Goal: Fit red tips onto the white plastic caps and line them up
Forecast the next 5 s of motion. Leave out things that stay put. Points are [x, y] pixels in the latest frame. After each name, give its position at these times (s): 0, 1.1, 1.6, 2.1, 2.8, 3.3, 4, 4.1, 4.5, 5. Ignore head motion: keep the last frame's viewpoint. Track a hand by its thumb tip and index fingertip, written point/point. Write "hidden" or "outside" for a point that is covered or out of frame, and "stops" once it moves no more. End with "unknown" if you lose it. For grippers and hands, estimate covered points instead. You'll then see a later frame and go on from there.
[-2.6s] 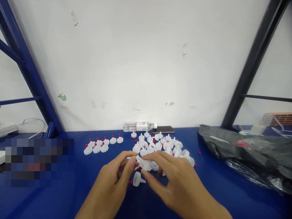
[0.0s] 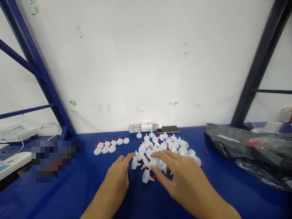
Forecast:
white plastic nozzle cap: [155, 162] [149, 168] [151, 165] [150, 166] [122, 148] stops
small red tip: hidden [140, 167] [141, 162] [140, 159] [121, 142] [123, 144] stops
white plastic nozzle cap: [135, 163] [135, 163] [135, 163] [135, 163] [135, 163] [134, 166] [137, 170] stops
left hand: [125, 165]/[135, 156] [143, 156]/[145, 154] [141, 156]/[143, 153] [146, 160]/[143, 152] [121, 146]/[123, 144] [137, 166]/[139, 163] [137, 169]/[141, 162] [138, 168]/[142, 162] [139, 167]/[140, 166] [142, 154]/[144, 156]
right hand: [155, 166]/[150, 157] [151, 176]/[142, 157] [152, 171]/[145, 156] [150, 173]/[146, 152] [159, 161]/[150, 153] [159, 162]/[150, 155] [158, 162]/[150, 159] [158, 163]/[150, 159] [158, 163]/[149, 160] [160, 161]/[151, 158]

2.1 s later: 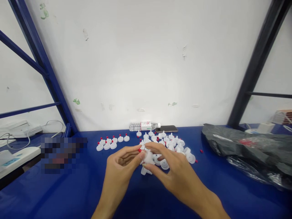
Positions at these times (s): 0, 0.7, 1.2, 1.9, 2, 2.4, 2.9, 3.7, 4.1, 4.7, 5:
white plastic nozzle cap: [148, 156] [122, 144] stops
small red tip: [140, 150] [122, 139] stops
white plastic nozzle cap: hidden hidden hidden hidden hidden hidden hidden [141, 148] [139, 151] [127, 147] [123, 147]
white plastic nozzle cap: [135, 159] [135, 159] [134, 161] [136, 164] [135, 164] [135, 164] [135, 165] stops
left hand: [144, 154]/[142, 147] [121, 143]/[123, 142] [136, 161]/[138, 159] [136, 163]/[141, 158] [137, 163]/[141, 158] [139, 162]/[139, 162] [141, 151]/[143, 152] [140, 152]/[139, 152] [144, 149]/[142, 150] [127, 147]/[128, 139] [127, 150]/[127, 140]
right hand: [148, 165]/[145, 147] [156, 155]/[148, 147] [156, 155]/[148, 149] [155, 156]/[148, 153] [155, 156]/[148, 153] [155, 157]/[148, 154] [157, 155]/[149, 152] [168, 145]/[163, 143] [184, 136]/[179, 134] [169, 158]/[163, 156] [158, 176]/[151, 173]

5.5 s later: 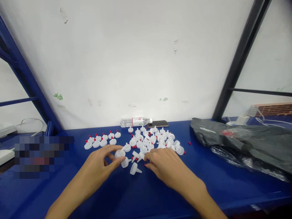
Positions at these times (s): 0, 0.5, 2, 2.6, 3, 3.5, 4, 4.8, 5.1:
white plastic nozzle cap: [120, 154] [123, 159] [133, 160] [137, 159] [137, 158] [130, 125] [116, 142] stops
small red tip: [146, 163] hidden [139, 159] [143, 158] [130, 148] [120, 141] [114, 137] stops
left hand: [125, 155]/[122, 148] [128, 160]/[127, 152] [137, 166]/[140, 154] [140, 166]/[147, 150] [142, 164]/[139, 139] [120, 153]/[123, 149] [108, 159]/[110, 152] [93, 157]/[93, 151] [93, 158]/[96, 149]
right hand: [149, 164]/[149, 165] [152, 162]/[151, 170] [141, 160]/[140, 161] [142, 159]/[144, 161] [141, 156]/[139, 157] [128, 131]/[124, 127] [115, 139]/[112, 137] [119, 136]/[120, 131] [120, 133]/[119, 132]

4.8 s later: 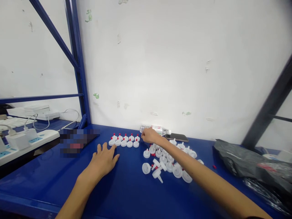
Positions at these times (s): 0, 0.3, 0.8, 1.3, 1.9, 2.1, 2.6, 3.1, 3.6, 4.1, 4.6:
white plastic nozzle cap: [146, 168] [146, 168] [146, 165] [143, 162] [165, 143] [165, 143] [166, 143] [166, 143] [167, 150] [168, 150] [129, 144]
small red tip: hidden hidden hidden hidden [154, 160] [154, 160] [156, 158] [159, 156] [163, 152] [144, 145] [129, 139]
left hand: [117, 153]/[116, 147] [117, 153]/[119, 146] [149, 167]/[151, 163] [143, 164]/[149, 157] [148, 158]/[154, 154] [141, 166]/[153, 159] [148, 163]/[150, 170] [143, 160]/[146, 165] [161, 153]/[160, 151] [166, 156]/[166, 152] [127, 141]/[127, 138]
right hand: [140, 139]/[140, 134] [142, 136]/[141, 136] [161, 149]/[156, 147] [158, 163]/[155, 163] [167, 139]/[170, 146] [166, 141]/[169, 145] [163, 143]/[166, 148] [163, 143]/[165, 150] [161, 149]/[158, 146] [162, 148]/[157, 147] [171, 140]/[164, 138]

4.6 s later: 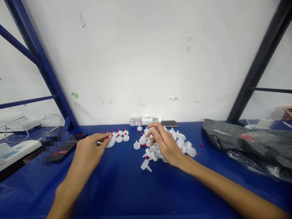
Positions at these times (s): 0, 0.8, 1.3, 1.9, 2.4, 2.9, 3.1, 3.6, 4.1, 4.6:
white plastic nozzle cap: [145, 165] [145, 165] [145, 166] [152, 139] [147, 140] [146, 139] [147, 139] [145, 142] [146, 143] [121, 146]
white plastic nozzle cap: [111, 142] [94, 149] [96, 146] [99, 147] stops
small red tip: [110, 136] [93, 145] [95, 144] [97, 143] stops
small red tip: hidden hidden hidden [146, 157] [146, 159] [140, 151] [138, 147] [140, 145] [141, 142] [120, 141]
left hand: [110, 138]/[112, 135] [96, 147]/[93, 149] [101, 145]/[100, 145] [142, 159]/[146, 158] [143, 159]/[147, 160] [138, 159]/[140, 161] [137, 149]/[138, 149] [140, 147]/[143, 144] [142, 142]/[143, 138] [122, 142]/[123, 139]
right hand: [153, 130]/[147, 129] [149, 135]/[144, 136] [141, 167]/[143, 159] [151, 139]/[152, 139] [147, 140]/[148, 141] [146, 144]/[144, 132] [146, 144]/[142, 134] [144, 146]/[141, 138] [144, 147]/[144, 143] [146, 138]/[142, 138]

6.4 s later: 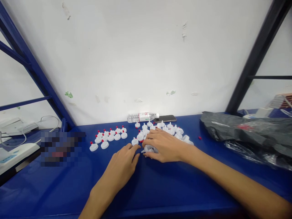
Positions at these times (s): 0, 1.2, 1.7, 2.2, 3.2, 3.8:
white plastic nozzle cap: hidden hidden hidden [148, 132] [146, 130] [122, 139]
small red tip: hidden hidden [137, 138] [138, 128] [143, 126] [122, 133]
left hand: [137, 153]/[141, 150] [134, 138]/[136, 139] [137, 139]/[138, 140] [139, 127]/[138, 127] [145, 127]/[145, 125] [124, 135]/[125, 136]
right hand: [146, 155]/[145, 149] [146, 150]/[143, 145] [145, 149]/[144, 144] [147, 136]/[147, 130] [146, 131]/[145, 127] [149, 128]/[144, 123]

